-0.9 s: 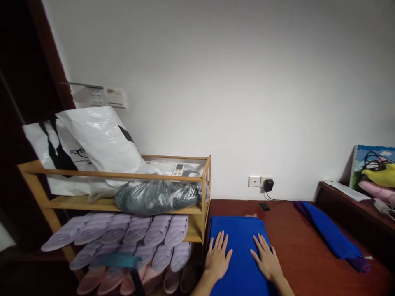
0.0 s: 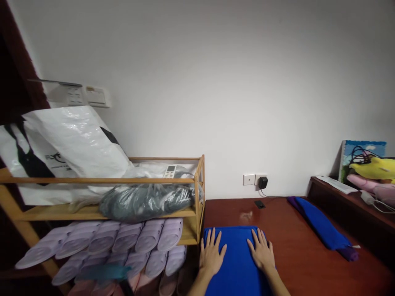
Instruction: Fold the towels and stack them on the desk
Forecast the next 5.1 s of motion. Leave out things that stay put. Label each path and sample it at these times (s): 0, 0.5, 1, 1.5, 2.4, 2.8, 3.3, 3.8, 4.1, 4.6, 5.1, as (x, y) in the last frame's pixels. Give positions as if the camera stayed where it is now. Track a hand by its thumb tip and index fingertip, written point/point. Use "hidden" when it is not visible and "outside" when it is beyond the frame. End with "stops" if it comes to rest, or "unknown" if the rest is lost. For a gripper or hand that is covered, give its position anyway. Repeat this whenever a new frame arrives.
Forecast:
blue towel: (237, 263) (238, 268) (240, 275) (238, 257) (234, 232) stops
blue towel: (323, 224) (323, 224) (323, 224) (323, 224) (323, 224) (328, 216) (338, 282) outside outside outside outside

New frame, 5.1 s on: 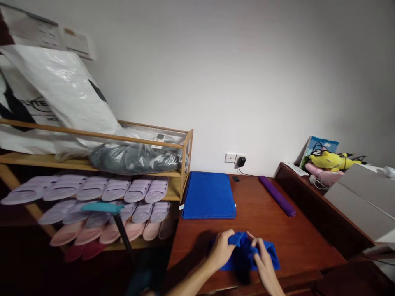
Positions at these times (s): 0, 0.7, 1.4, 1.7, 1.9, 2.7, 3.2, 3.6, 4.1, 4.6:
blue towel: (246, 251) (240, 248) (230, 261) (228, 258) (228, 262) (247, 262) (242, 266) (238, 264) (234, 255) (238, 242)
left hand: (231, 244)/(237, 245) (231, 279)/(238, 252) (186, 270)/(197, 264) (208, 264)/(216, 249) (208, 261)/(212, 241) (209, 266)/(216, 246) (181, 254)/(187, 235) (178, 238)/(180, 232) (181, 235)/(177, 239) (178, 211)/(174, 213)
right hand: (252, 252)/(249, 239) (254, 225)/(252, 222) (268, 247)/(267, 241) (253, 246)/(257, 231) (245, 256)/(247, 239) (275, 252)/(273, 240) (284, 243)/(283, 237) (282, 237)/(282, 232) (284, 234)/(284, 232) (287, 222)/(288, 219)

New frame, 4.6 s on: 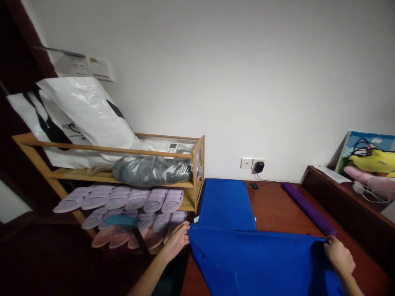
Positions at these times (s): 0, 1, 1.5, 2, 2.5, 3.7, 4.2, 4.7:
blue towel: (262, 263) (270, 266) (265, 279) (262, 269) stops
left hand: (192, 226)/(188, 228) (199, 290)/(221, 272) unknown
right hand: (327, 244)/(326, 240) outside/(334, 277) outside/(332, 287) (328, 285)/(333, 266) (299, 236)/(291, 224) (310, 243)/(315, 234) (355, 291)/(360, 273) outside

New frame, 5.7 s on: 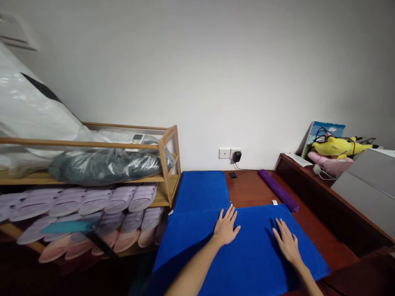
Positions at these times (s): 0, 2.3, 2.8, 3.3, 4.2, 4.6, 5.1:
blue towel: (241, 249) (244, 252) (235, 253) (209, 293) (203, 262) (203, 246) (201, 249)
left hand: (241, 227)/(239, 211) (234, 193)/(230, 194) (175, 216)/(180, 201) outside (174, 204)/(174, 207) (180, 199)/(179, 198) (198, 215)/(200, 204)

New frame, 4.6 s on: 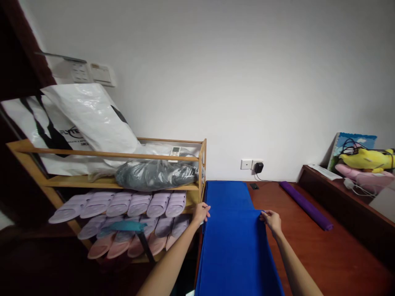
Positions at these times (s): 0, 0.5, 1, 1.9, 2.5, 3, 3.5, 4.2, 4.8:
blue towel: (228, 197) (228, 197) (228, 197) (228, 197) (228, 197) (231, 217) (233, 221) stops
blue towel: (235, 254) (234, 256) (234, 256) (234, 256) (235, 259) (239, 278) (242, 283) (249, 279) (248, 272)
left hand: (212, 205)/(210, 204) (229, 222)/(229, 211) (224, 236)/(224, 219) (227, 294)/(229, 264) (224, 236)/(223, 219) (224, 280)/(226, 254) (214, 251)/(211, 245) (205, 227)/(203, 224) (200, 223)/(197, 226)
right hand: (261, 210)/(261, 213) (233, 221)/(234, 211) (244, 232)/(248, 217) (248, 279)/(249, 254) (246, 235)/(248, 220) (259, 274)/(257, 254) (270, 251)/(272, 252) (302, 235)/(298, 231) (304, 231)/(300, 227)

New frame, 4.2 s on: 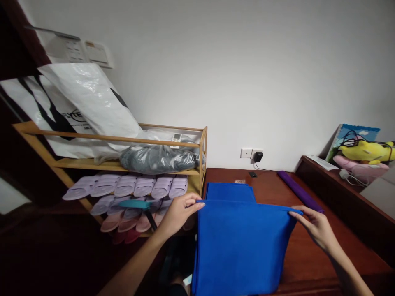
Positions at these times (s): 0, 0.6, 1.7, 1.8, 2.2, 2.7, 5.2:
blue towel: (242, 249) (241, 243) (239, 226) (239, 221) (233, 215) (231, 211) (232, 219)
left hand: (204, 204)/(202, 203) (200, 200)/(197, 204) (208, 178)/(205, 183) (211, 174)/(207, 179) (211, 172)/(211, 175) (217, 181)/(215, 179) unknown
right hand: (291, 215)/(288, 212) (294, 211)/(291, 208) (285, 187)/(284, 187) (277, 182)/(276, 183) (260, 178)/(261, 179) (247, 186)/(249, 184) unknown

